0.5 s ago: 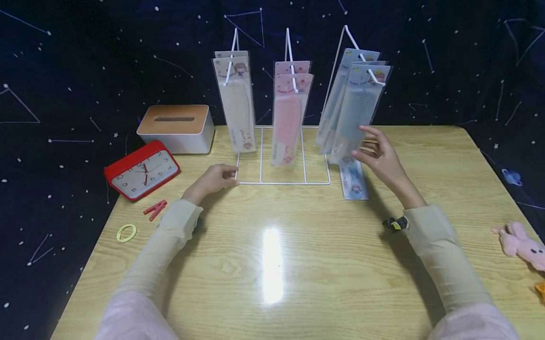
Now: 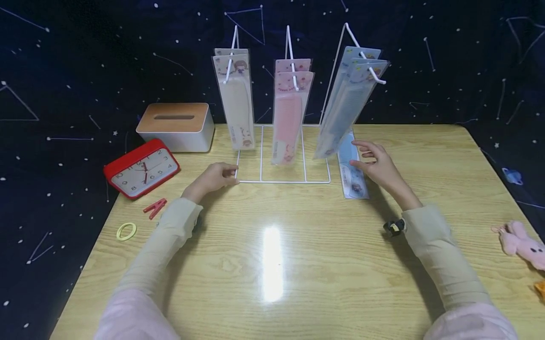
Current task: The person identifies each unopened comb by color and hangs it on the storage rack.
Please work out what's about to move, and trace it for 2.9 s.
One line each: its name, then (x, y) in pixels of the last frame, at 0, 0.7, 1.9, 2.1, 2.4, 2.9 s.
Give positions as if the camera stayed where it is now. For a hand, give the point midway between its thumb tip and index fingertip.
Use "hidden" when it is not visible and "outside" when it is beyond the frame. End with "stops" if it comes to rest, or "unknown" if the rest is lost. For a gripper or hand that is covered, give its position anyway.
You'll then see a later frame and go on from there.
packaged blue comb: (350, 164) (355, 165) (401, 133) (399, 131) (380, 144) (370, 145)
right hand: (357, 151) (353, 166) (397, 152) (392, 160) (378, 171) (371, 168)

